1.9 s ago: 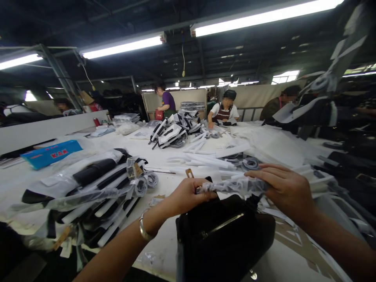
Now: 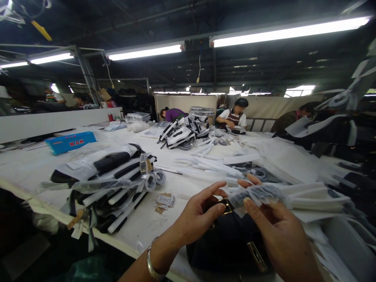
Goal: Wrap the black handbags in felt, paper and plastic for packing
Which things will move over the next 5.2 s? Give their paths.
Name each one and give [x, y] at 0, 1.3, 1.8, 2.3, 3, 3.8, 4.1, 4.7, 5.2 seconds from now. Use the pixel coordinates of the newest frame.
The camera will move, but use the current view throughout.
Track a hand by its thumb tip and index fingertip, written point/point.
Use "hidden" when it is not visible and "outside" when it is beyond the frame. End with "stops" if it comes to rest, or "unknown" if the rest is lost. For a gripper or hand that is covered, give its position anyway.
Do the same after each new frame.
black handbag with plastic-wrapped handle: [229, 243] [243, 240] [243, 240] [239, 237] [236, 250] [231, 250] [232, 232] [237, 234] [241, 230]
left hand: [226, 207]/[226, 184] [228, 199]/[225, 195] [204, 203]/[205, 206] [207, 202]/[206, 194] [199, 204]/[196, 193] [223, 205]/[222, 202] [229, 212]/[238, 209] [231, 224]/[239, 225] [247, 241]/[242, 230]
right hand: [243, 198]/[246, 178] [207, 221]/[209, 209] [213, 217]/[215, 197] [284, 222]/[281, 209] [273, 228]/[270, 218] [245, 238]/[237, 230] [260, 225]/[241, 221] [244, 226]/[235, 233] [242, 219]/[234, 226]

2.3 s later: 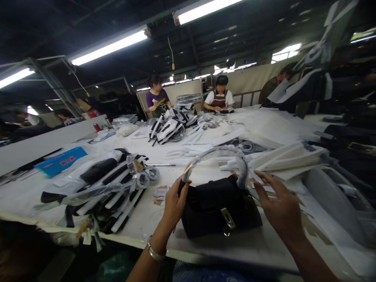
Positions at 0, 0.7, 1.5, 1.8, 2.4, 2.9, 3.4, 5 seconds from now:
black handbag with plastic-wrapped handle: [219, 208] [223, 219] [219, 220] [213, 205] [218, 206] [219, 202] [220, 202] [218, 204]
left hand: [188, 185]/[189, 178] [188, 188]/[185, 179] [211, 184]/[211, 181] [210, 188]/[217, 184] [212, 198]/[219, 197] [223, 209]/[218, 201] [216, 208]/[218, 207] [139, 256]/[138, 257]
right hand: [256, 185]/[255, 174] [252, 192]/[252, 185] [229, 207]/[221, 202] [236, 193]/[222, 193] [223, 197]/[217, 204] [220, 192]/[215, 199] [220, 194]/[214, 201] [217, 201]/[210, 202]

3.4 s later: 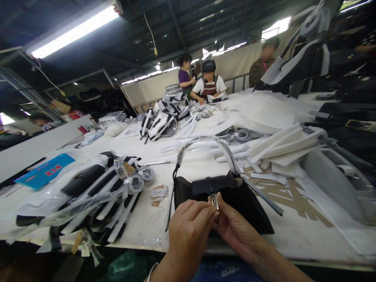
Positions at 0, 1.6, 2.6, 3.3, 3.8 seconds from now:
left hand: [215, 212]/[218, 210] [139, 267]/[140, 266] [190, 220]/[184, 201] [206, 215]/[216, 207] [210, 214]/[218, 201]
right hand: [219, 195]/[213, 203] [217, 201]/[209, 202] [242, 210]/[238, 183] [241, 208]/[217, 202] [230, 207]/[214, 197]

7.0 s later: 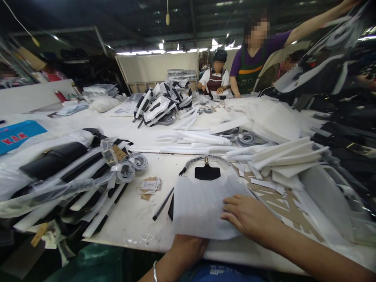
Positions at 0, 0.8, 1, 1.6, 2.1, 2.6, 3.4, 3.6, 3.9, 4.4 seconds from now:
black handbag with plastic-wrapped handle: [210, 205] [210, 205] [210, 205] [210, 205] [210, 205] [210, 205] [210, 205] [210, 205] [210, 205] [214, 198]
thin white felt sheet: [206, 199] [213, 203] [214, 197] [215, 204] [214, 205] [214, 205] [214, 205] [214, 205] [214, 200] [215, 195]
left hand: [208, 238]/[212, 228] [233, 263]/[227, 250] [233, 219]/[232, 219] [210, 214]/[214, 206] [210, 214]/[214, 207] [215, 222]/[214, 200] [206, 210]/[208, 197] [202, 198]/[205, 192] [204, 187]/[201, 181] [204, 184]/[203, 181]

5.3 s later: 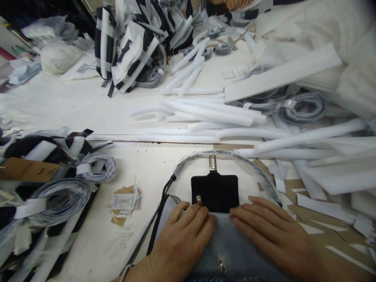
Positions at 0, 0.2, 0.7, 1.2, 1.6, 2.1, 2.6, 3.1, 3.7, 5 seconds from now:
black handbag with plastic-wrapped handle: [222, 243] [224, 249] [224, 249] [224, 249] [224, 249] [224, 249] [230, 259] [219, 264] outside outside
thin white felt sheet: [223, 247] [223, 250] outside stops
left hand: [207, 223]/[212, 216] [215, 253]/[213, 224] outside/[221, 242] outside/[221, 249] outside/[221, 249] outside/[221, 252] outside/[221, 255] outside/[216, 256] outside outside
right hand: [249, 225]/[230, 216] [243, 263]/[230, 220] [241, 266]/[228, 219] outside/[219, 266] outside/[215, 277] [222, 260]/[215, 245] [211, 206]/[204, 195] outside/[213, 276] outside outside

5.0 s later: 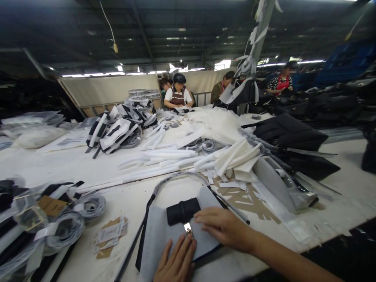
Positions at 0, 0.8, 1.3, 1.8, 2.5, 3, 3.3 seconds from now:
white rectangular foam pad: hidden [182, 224] [189, 233] [187, 236] [191, 228] stops
white foam tube: hidden hidden hidden hidden hidden [211, 156] [210, 185]
left hand: [188, 258]/[195, 243] [189, 261]/[195, 243] [189, 268]/[193, 253] [190, 252]/[198, 231] [186, 252]/[198, 232] [192, 251]/[199, 233] [184, 254]/[198, 232]
right hand: [205, 221]/[196, 216] [213, 202]/[199, 197] [209, 235]/[188, 232] [206, 217]/[197, 216] [208, 166]/[206, 165] [204, 166]/[204, 160] [227, 190]/[223, 179]

